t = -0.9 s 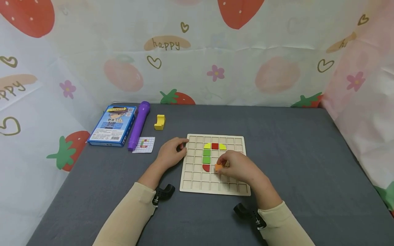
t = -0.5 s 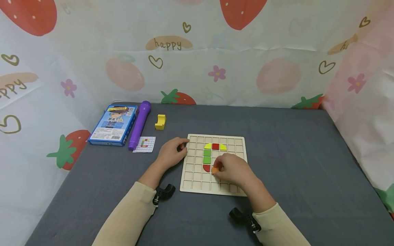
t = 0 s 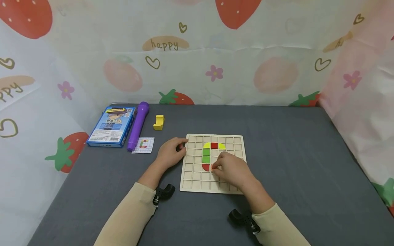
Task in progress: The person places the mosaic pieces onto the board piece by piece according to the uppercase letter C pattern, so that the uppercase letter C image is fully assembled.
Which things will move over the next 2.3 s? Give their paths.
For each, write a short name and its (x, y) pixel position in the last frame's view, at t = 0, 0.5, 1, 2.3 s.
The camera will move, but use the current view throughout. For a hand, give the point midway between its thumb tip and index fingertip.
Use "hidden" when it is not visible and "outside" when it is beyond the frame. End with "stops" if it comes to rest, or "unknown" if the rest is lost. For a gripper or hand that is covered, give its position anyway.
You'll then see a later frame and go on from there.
red quarter-circle mosaic piece: hidden (257, 185) (256, 183) (226, 165)
right hand: (210, 167) (237, 158) (247, 179) (221, 165)

